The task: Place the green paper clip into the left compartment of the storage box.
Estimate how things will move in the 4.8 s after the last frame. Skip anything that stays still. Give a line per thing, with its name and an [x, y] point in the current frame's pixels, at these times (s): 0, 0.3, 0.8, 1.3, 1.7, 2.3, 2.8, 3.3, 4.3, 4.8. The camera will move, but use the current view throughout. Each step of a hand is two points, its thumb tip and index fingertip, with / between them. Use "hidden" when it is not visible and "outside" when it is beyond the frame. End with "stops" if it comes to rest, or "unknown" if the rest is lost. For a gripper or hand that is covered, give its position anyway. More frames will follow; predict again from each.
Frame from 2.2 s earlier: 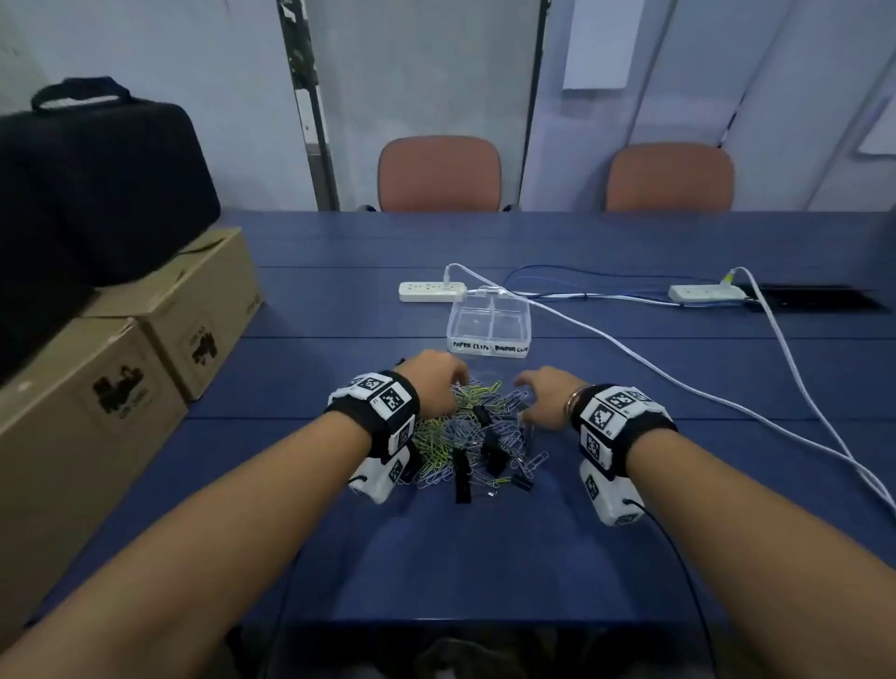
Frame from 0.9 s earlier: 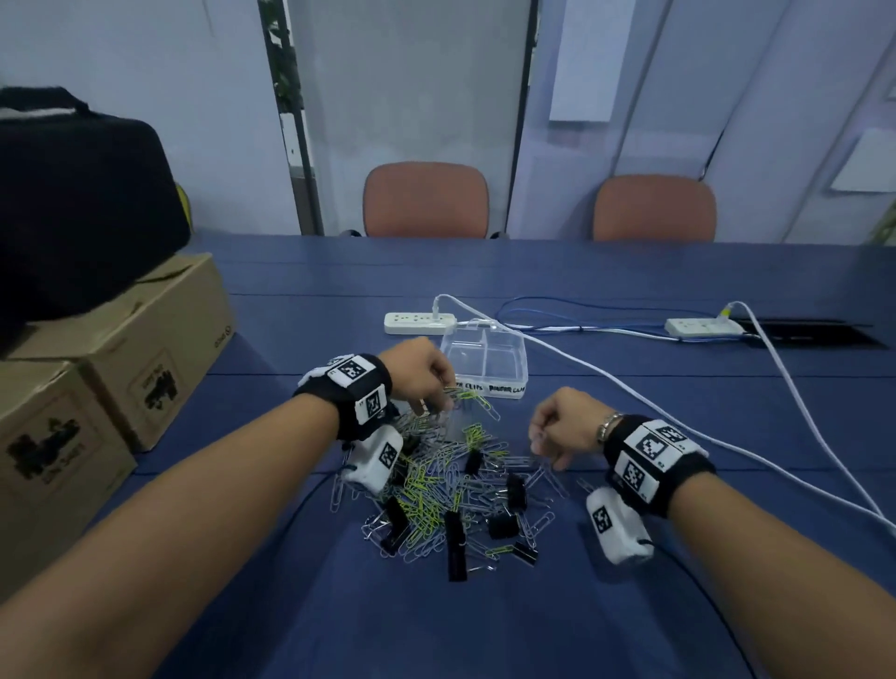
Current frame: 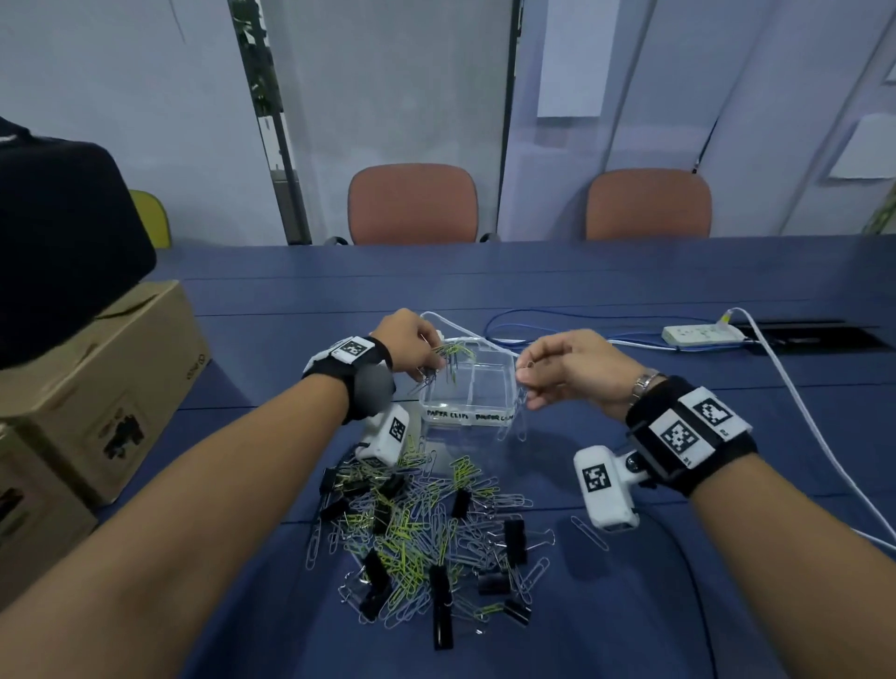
bunch of green and silver paper clips: [452, 358] [450, 349] [450, 377] [446, 388] [446, 388] [446, 388] [446, 388] [446, 388] hidden hidden
bunch of silver paper clips: [517, 410] [500, 354] [462, 309] [445, 371] [445, 380] hidden hidden hidden hidden hidden
bunch of green and silver paper clips: hidden hidden hidden hidden hidden hidden [434, 499] [432, 473] [443, 377] [450, 390]
bunch of green and silver paper clips: hidden hidden hidden hidden hidden hidden [494, 486] [504, 461] [493, 387] [481, 357]
left hand: [440, 366]/[435, 358] [439, 356]/[439, 351] [445, 366]/[442, 364] [402, 351]/[406, 357] [423, 399]/[425, 392] [433, 549]/[443, 474] [438, 497]/[435, 477] [442, 454]/[437, 446] [446, 355]/[438, 357] [461, 390]/[445, 382]
right hand: [520, 381]/[519, 374] [500, 326]/[504, 321] [479, 281]/[484, 277] [445, 353]/[445, 344] [458, 370]/[455, 365] [499, 496]/[453, 458] [495, 482]/[495, 473] [507, 455]/[507, 453] [498, 395]/[500, 399] [489, 369]/[490, 370]

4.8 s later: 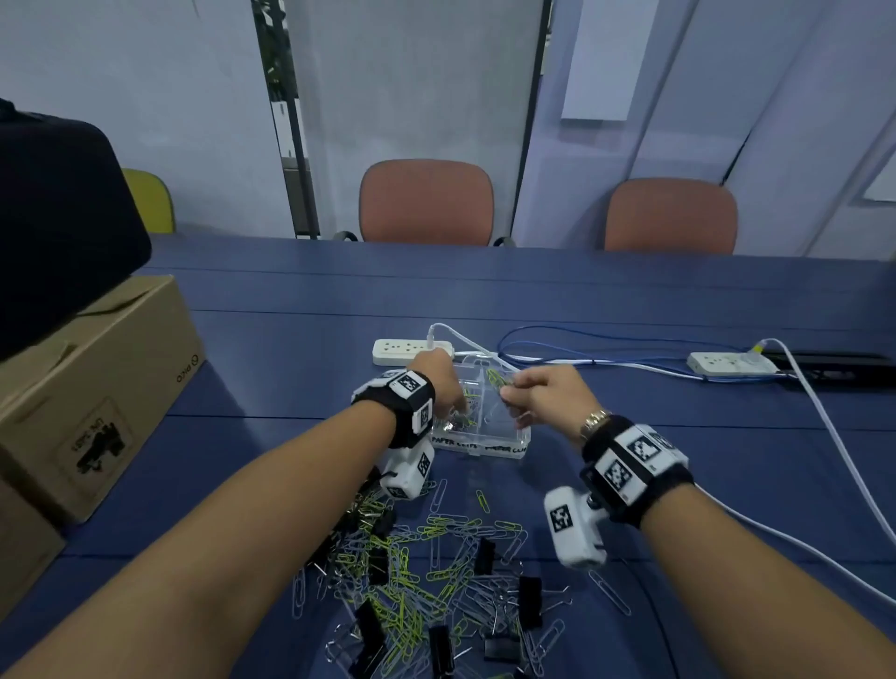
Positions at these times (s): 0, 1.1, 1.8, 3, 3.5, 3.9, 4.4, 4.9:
bunch of green and silver paper clips: [497, 382] [460, 407] hidden hidden hidden hidden hidden hidden
bunch of green and silver paper clips: hidden hidden hidden hidden hidden [442, 559] [438, 531] [449, 470]
bunch of silver paper clips: hidden hidden hidden hidden hidden [485, 565] [496, 546] [505, 527]
small black binder clip: [484, 556] [484, 556] [482, 563] [502, 516] hidden hidden hidden hidden
left hand: [472, 415]/[455, 405] [420, 468]/[433, 466] [430, 511]/[459, 516] [438, 551]/[457, 522] [456, 578]/[454, 531] [450, 556]/[451, 540] [455, 523]/[456, 502] [454, 460]/[454, 452]
right hand: [505, 397]/[507, 398] [488, 493]/[473, 502] [496, 563]/[480, 555] [511, 535]/[489, 522] [486, 576]/[482, 530] [494, 555]/[484, 547] [509, 527]/[502, 528] [513, 507]/[512, 507]

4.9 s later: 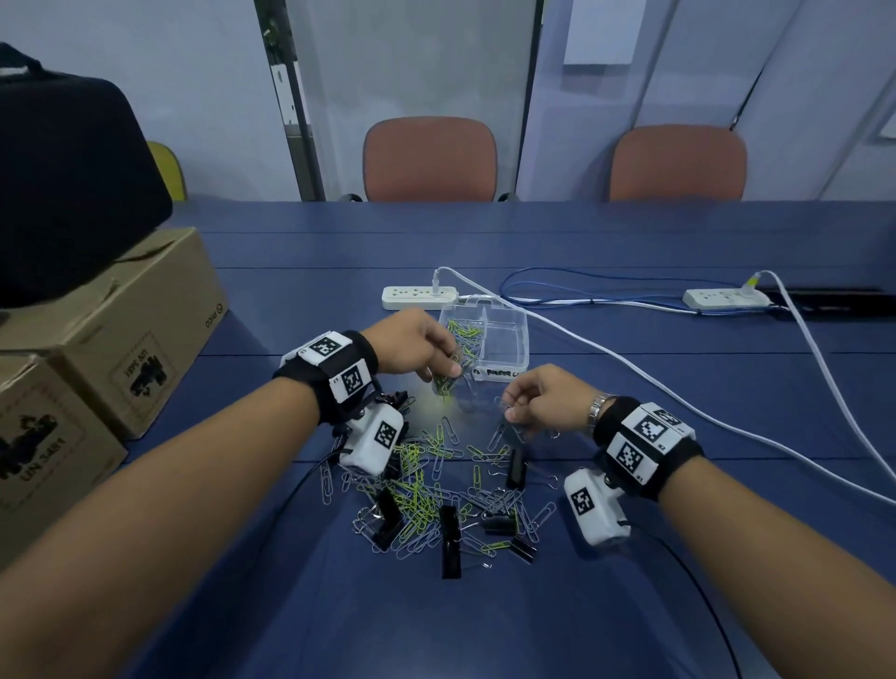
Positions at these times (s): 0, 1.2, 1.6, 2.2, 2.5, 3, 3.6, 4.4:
bunch of green and silver paper clips: [452, 379] [455, 337] [456, 345] [456, 345] hidden hidden hidden hidden
bunch of silver paper clips: [503, 424] [480, 321] [456, 326] [461, 340] hidden hidden hidden hidden
large black binder clip: [449, 522] [449, 522] [449, 522] [449, 522] [449, 522] [446, 536] [425, 589] [414, 598]
large black binder clip: [498, 525] [498, 525] [498, 525] [498, 525] [498, 525] [502, 525] [536, 614] [545, 624]
black binder clip: [522, 549] [522, 549] [522, 549] [522, 549] [522, 549] [525, 548] [540, 564] [562, 587]
left hand: [457, 372]/[457, 366] [457, 324]/[443, 325] [420, 327]/[420, 332] [453, 452]/[454, 437] [462, 575]/[464, 521] [465, 576]/[456, 530] [420, 619]/[436, 573] [401, 489]/[419, 464]
right hand: [511, 414]/[510, 413] [485, 334]/[488, 318] [462, 318]/[458, 316] [486, 464]/[499, 440] [504, 489]/[507, 462] [497, 552]/[491, 519] [541, 630]/[505, 611] [626, 507]/[611, 479]

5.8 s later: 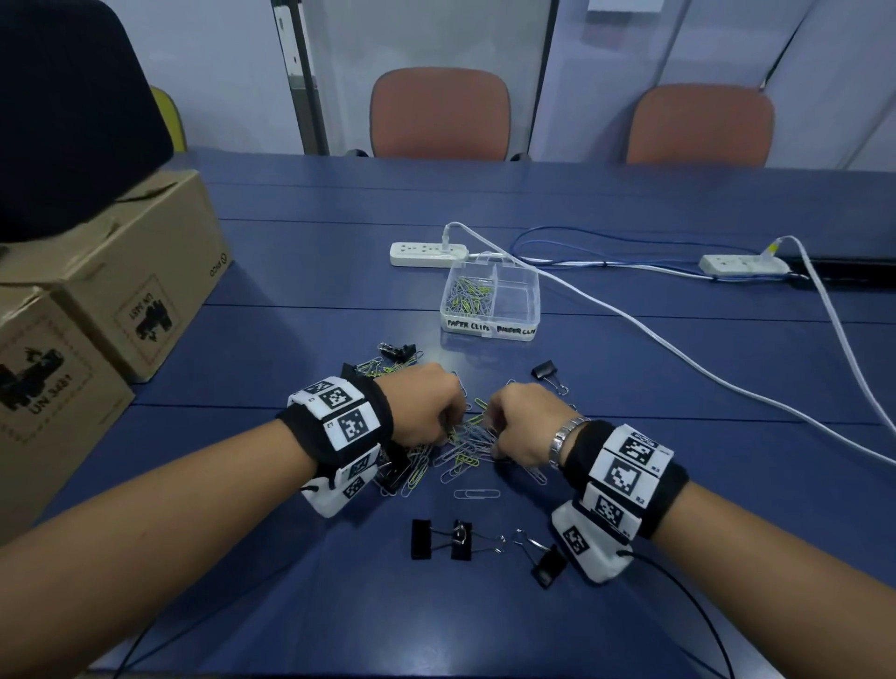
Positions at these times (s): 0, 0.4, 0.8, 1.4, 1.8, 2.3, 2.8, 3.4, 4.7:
bunch of green and silver paper clips: [451, 435] [449, 410] [447, 363] [470, 278] [463, 300] [460, 303] [460, 303] [460, 303] hidden
bunch of silver paper clips: [491, 442] [493, 436] [518, 417] [530, 333] [503, 284] [474, 282] [469, 290] [469, 290] hidden
large black binder clip: [538, 409] [538, 409] [538, 409] [538, 409] [538, 409] [538, 409] [538, 409] [559, 417] hidden
left hand: [441, 437]/[451, 427] [454, 413]/[454, 399] [460, 349]/[453, 339] [477, 257]/[470, 253] [473, 288]/[463, 284] [419, 265]/[423, 267] [414, 286]/[420, 286] [484, 452]/[496, 419] [451, 466]/[460, 403]
right hand: [501, 443]/[492, 431] [505, 436]/[502, 434] [511, 422]/[516, 416] [526, 340]/[533, 331] [496, 280]/[502, 273] [465, 275]/[483, 271] [474, 274]/[464, 276] [560, 425]/[543, 412] [493, 440]/[497, 424]

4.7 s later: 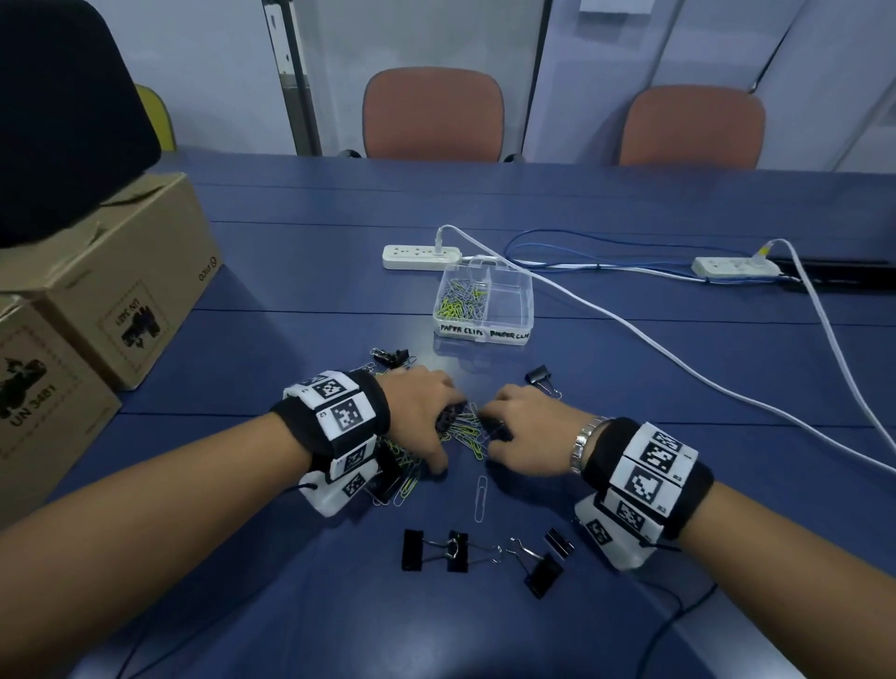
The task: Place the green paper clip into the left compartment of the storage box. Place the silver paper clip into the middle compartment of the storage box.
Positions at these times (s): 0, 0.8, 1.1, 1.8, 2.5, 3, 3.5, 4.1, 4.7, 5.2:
bunch of green and silver paper clips: hidden [450, 430] [451, 425] [456, 334] [459, 296] [455, 304] [455, 304] hidden hidden hidden
small bunch of green paper clips: hidden [474, 435] [478, 432] [498, 385] [507, 277] [464, 288] [459, 295] hidden hidden hidden
small black binder clip: hidden hidden hidden hidden hidden hidden hidden [380, 421] [317, 429] [297, 442]
left hand: [444, 474]/[454, 409] [455, 430]/[461, 415] [447, 423]/[450, 424] [452, 347]/[449, 343] [457, 296]/[456, 289] [416, 288]/[417, 277] [422, 424]/[438, 386] [382, 434]/[391, 417] [304, 445]/[326, 419] [279, 458]/[298, 437]
right hand: [486, 447]/[490, 431] [479, 439]/[481, 435] [490, 436]/[494, 434] [510, 399]/[513, 401] [504, 301]/[511, 295] [448, 275]/[474, 275] [467, 406]/[475, 395] [406, 398]/[388, 372] [392, 390]/[391, 372] [439, 368]/[435, 353]

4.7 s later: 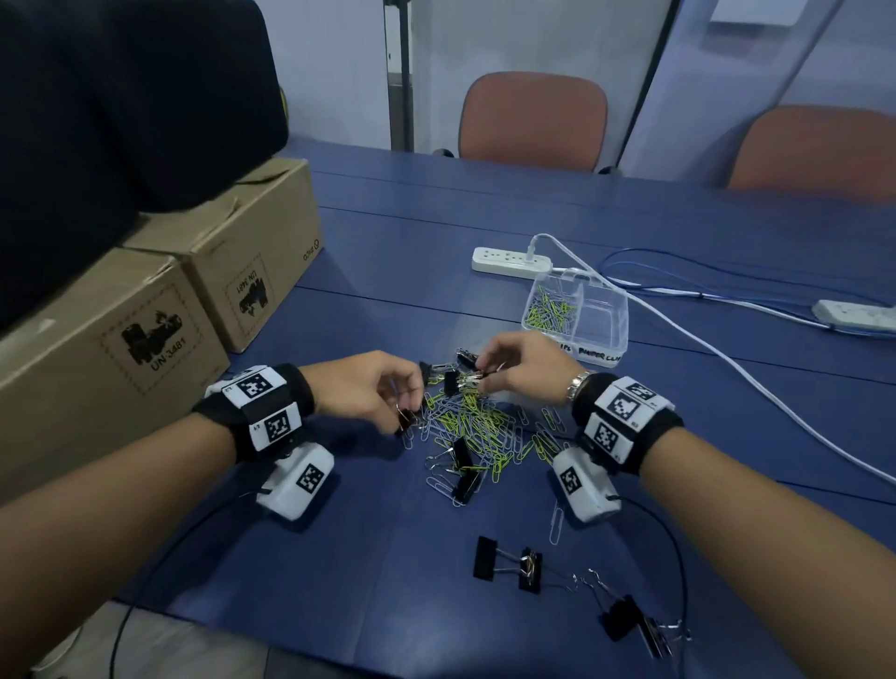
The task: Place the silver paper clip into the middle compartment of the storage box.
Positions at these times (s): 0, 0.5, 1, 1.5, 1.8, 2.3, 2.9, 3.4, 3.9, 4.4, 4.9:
small black binder clip: [405, 419] [383, 427] [364, 441] [364, 441] [364, 441] [364, 441] [364, 441] [364, 441] [364, 441] [352, 455] [357, 373]
small black binder clip: hidden [412, 402] [412, 402] [398, 395] [369, 385] hidden hidden hidden [380, 342] stops
small black binder clip: [424, 372] [424, 372] [424, 372] [424, 372] [424, 372] [421, 368] [390, 343] [420, 335] stops
small black binder clip: [468, 360] [468, 360] [468, 360] [468, 360] [465, 355] [462, 347] [458, 327] [472, 332] stops
small black binder clip: [451, 382] [451, 382] [451, 382] [458, 376] [455, 369] hidden hidden hidden hidden [544, 379] [544, 379]
left hand: [391, 432]/[413, 411] [365, 440]/[384, 423] [407, 418]/[430, 393] [399, 399]/[401, 385] [375, 376]/[370, 370] [427, 388]/[428, 364] [399, 349]/[394, 345] [385, 349]/[398, 353] [383, 431]/[407, 396] [364, 459]/[384, 397] [457, 495]/[452, 463]
right hand: [478, 392]/[479, 374] [525, 378]/[523, 362] [492, 374]/[479, 356] [467, 371]/[465, 361] [442, 382]/[457, 371] [476, 332]/[477, 322] [473, 339]/[465, 333] [478, 348]/[447, 351] [488, 387]/[442, 383] [443, 469]/[446, 430] [464, 525]/[492, 479]

